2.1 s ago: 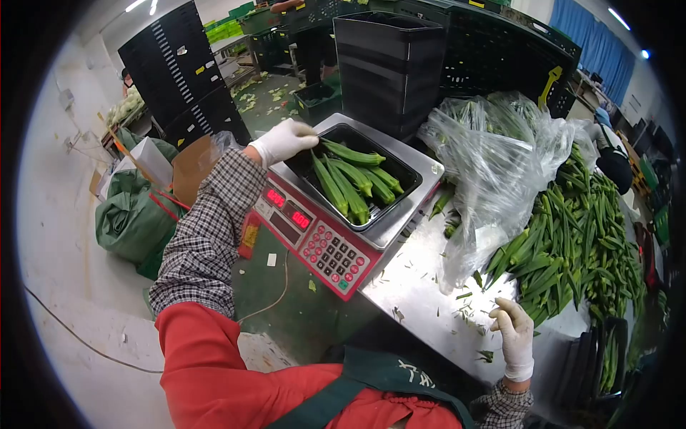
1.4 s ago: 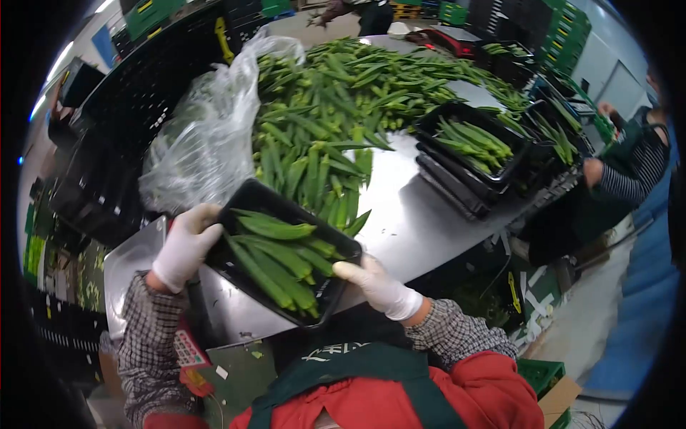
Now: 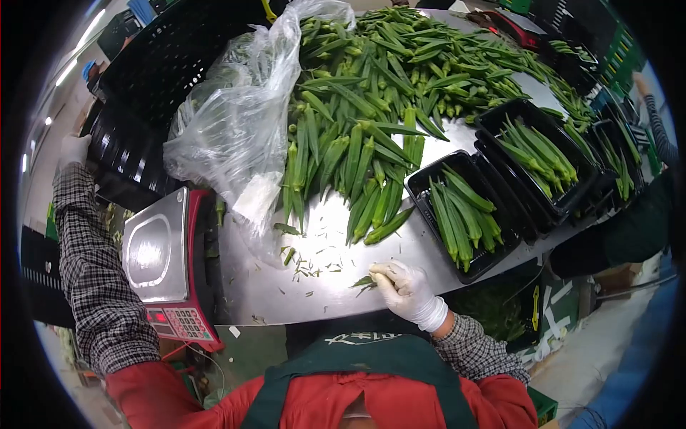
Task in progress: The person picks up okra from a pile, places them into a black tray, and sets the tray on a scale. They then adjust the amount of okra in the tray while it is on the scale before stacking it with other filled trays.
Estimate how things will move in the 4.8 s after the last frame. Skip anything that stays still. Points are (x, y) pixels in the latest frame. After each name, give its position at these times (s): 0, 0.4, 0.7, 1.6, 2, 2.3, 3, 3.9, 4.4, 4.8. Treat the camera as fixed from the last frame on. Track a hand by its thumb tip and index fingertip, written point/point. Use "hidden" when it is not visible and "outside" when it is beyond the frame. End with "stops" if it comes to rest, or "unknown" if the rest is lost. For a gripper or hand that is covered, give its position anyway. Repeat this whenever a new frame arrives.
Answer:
black plastic tray: hidden (89, 245) (136, 276) stops
bunch of okra pods: hidden hidden hidden (254, 219) (254, 267) (245, 284) (254, 282) (261, 275) stops
left hand: (85, 136)/(78, 137) (109, 269)/(98, 264) (179, 260)/(157, 241) (257, 239)/(269, 224) (264, 285)/(272, 265) (260, 298)/(262, 279) (264, 287)/(273, 266) (274, 276)/(281, 262) stops
right hand: (380, 277)/(375, 271) (377, 278)/(371, 273) (378, 279)/(372, 277) (376, 277)/(370, 274) (328, 263)/(318, 250) (308, 150)/(301, 146) (325, 256)/(327, 250) (283, 242)/(290, 226) (312, 150)/(322, 135) (346, 189)/(318, 195)

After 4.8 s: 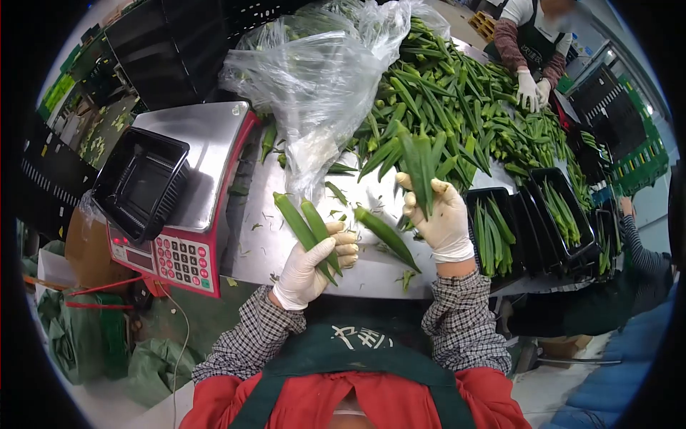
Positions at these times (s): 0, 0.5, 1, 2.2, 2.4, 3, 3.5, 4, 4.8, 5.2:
bunch of okra pods: (308, 233) (314, 233) (303, 235) (169, 178) (106, 139) (138, 174) stops
bunch of okra pods: hidden hidden hidden hidden hidden hidden hidden hidden (443, 139) (345, 235)
okra pod: (386, 236) (386, 236) (369, 244) hidden hidden hidden hidden hidden hidden hidden
left hand: (329, 241)/(339, 226) (336, 244)/(345, 224) (318, 244)/(324, 221) (226, 223)/(197, 170) (110, 168)/(97, 127) (113, 221)/(113, 145) (153, 255)/(141, 205) (310, 298)/(319, 263) (341, 271)/(350, 260) (350, 222)/(371, 218)
right hand: (438, 180)/(410, 175) (425, 205)/(395, 195) (389, 264)/(394, 245) (385, 235)/(374, 224) (386, 222)/(374, 214) (396, 88)/(403, 80) (387, 90)/(396, 86) (537, 215)/(542, 203) (438, 150)/(451, 133) (375, 216)/(374, 189)

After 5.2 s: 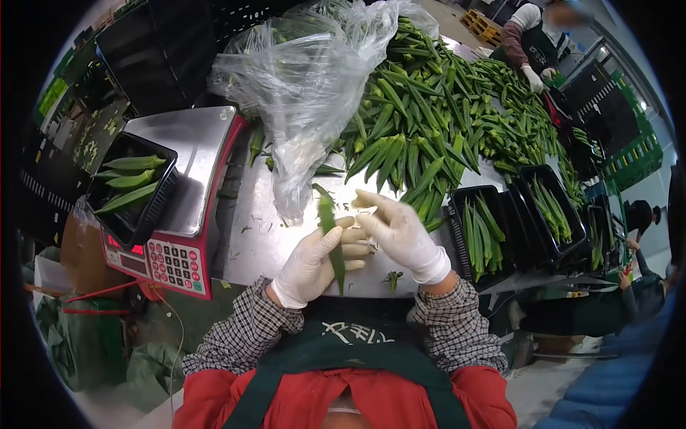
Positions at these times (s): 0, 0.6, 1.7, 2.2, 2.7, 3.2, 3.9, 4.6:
bunch of okra pods: (331, 236) (309, 245) (309, 252) (309, 251) (322, 252) (321, 250) (324, 271) (307, 235)
left hand: (335, 224)/(356, 219) (311, 233)/(328, 229) (302, 236)/(324, 231) (309, 239)/(332, 230) (312, 237)/(336, 231) (312, 238)/(336, 228) (343, 264)/(347, 240) (308, 224)/(319, 206)
right hand: (360, 217)/(360, 190) (396, 181)/(403, 172) (411, 188)/(432, 168) (413, 213)/(396, 202) (406, 221)/(398, 202) (429, 192)/(429, 173) (393, 243)/(384, 232) (375, 235)/(372, 213)

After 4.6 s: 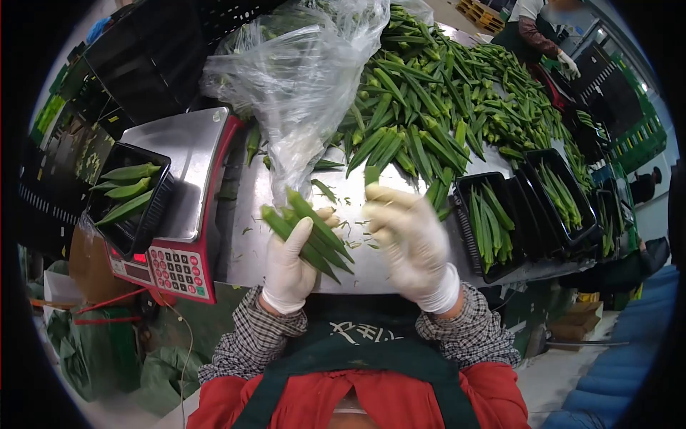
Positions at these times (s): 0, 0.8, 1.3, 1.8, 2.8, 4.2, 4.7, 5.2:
bunch of okra pods: (307, 234) (320, 238) (312, 236) (310, 236) (328, 237) (282, 236) (270, 215) (276, 217)
left hand: (306, 223)/(318, 203) (307, 231)/(325, 210) (303, 232)/(323, 213) (307, 233)/(321, 210) (344, 246)/(342, 227) (289, 237)/(290, 221) (275, 212)/(271, 196) (285, 213)/(282, 194)
right hand: (375, 231)/(369, 208) (398, 207)/(401, 185) (379, 168)/(391, 177) (398, 213)/(400, 212) (356, 240)/(359, 234) (325, 201)/(328, 184) (297, 193)/(295, 189) (288, 196)/(294, 196)

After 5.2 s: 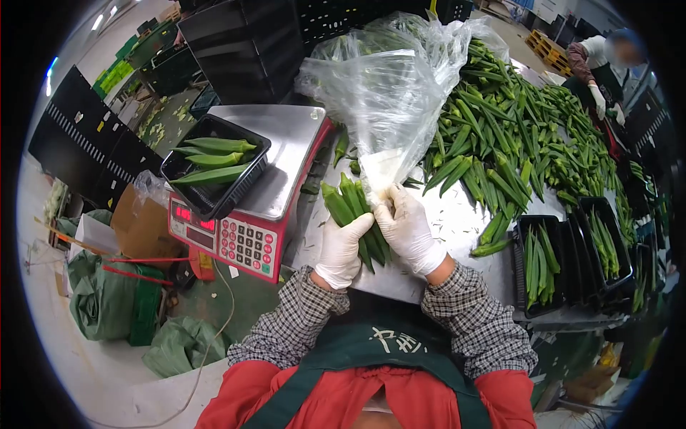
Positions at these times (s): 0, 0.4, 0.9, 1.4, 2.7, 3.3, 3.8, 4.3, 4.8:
bunch of okra pods: (356, 218) (354, 222) (356, 219) (358, 216) (213, 164) (198, 170) stops
long okra pod: hidden hidden hidden hidden hidden hidden (226, 140) (241, 99) (381, 186)
left hand: (370, 214)/(369, 197) (367, 221)/(368, 207) (371, 220)/(372, 205) (373, 220)/(372, 203) (206, 182)/(211, 132) (169, 154)/(178, 128) (177, 145)/(182, 137) (171, 105)/(179, 90) (223, 76)/(223, 44)
right hand: (375, 199)/(379, 201) (396, 193)/(394, 192) (386, 205)/(387, 205) (385, 214)/(388, 212) (411, 237)/(403, 214) (427, 236)/(420, 215) (429, 239)/(421, 221) (430, 237)/(422, 220) (437, 251)/(431, 235)

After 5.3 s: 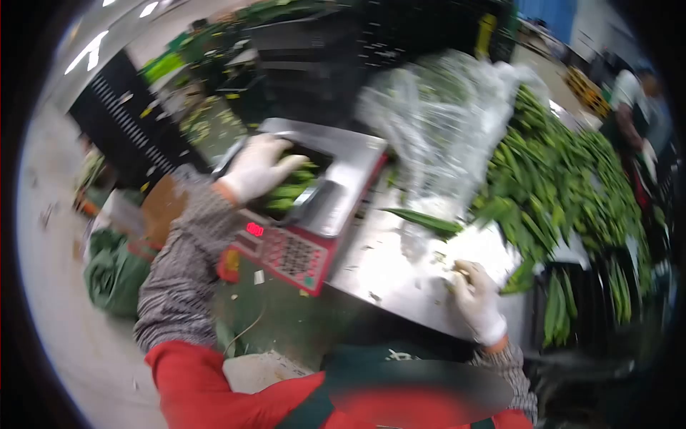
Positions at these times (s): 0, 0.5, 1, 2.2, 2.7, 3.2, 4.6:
black plastic tray: (277, 180) (278, 178) (310, 165) (568, 304) stops
black plastic tray: hidden hidden hidden hidden hidden (320, 4) (318, 166)
bunch of okra pods: (289, 184) (282, 180) (313, 169) (566, 307) stops
left hand: (298, 160)/(287, 149) (269, 136)/(273, 128) (274, 132)/(282, 134) (432, 38)/(426, 23) (309, 19)/(297, 16) (322, 12)/(300, 2) (451, 271)/(461, 275)
right hand: (459, 277)/(455, 264) (461, 286)/(461, 272) (476, 305)/(475, 291) (489, 308)/(489, 301) (490, 303)/(489, 299) (491, 302)/(488, 297) (503, 253)/(506, 244)

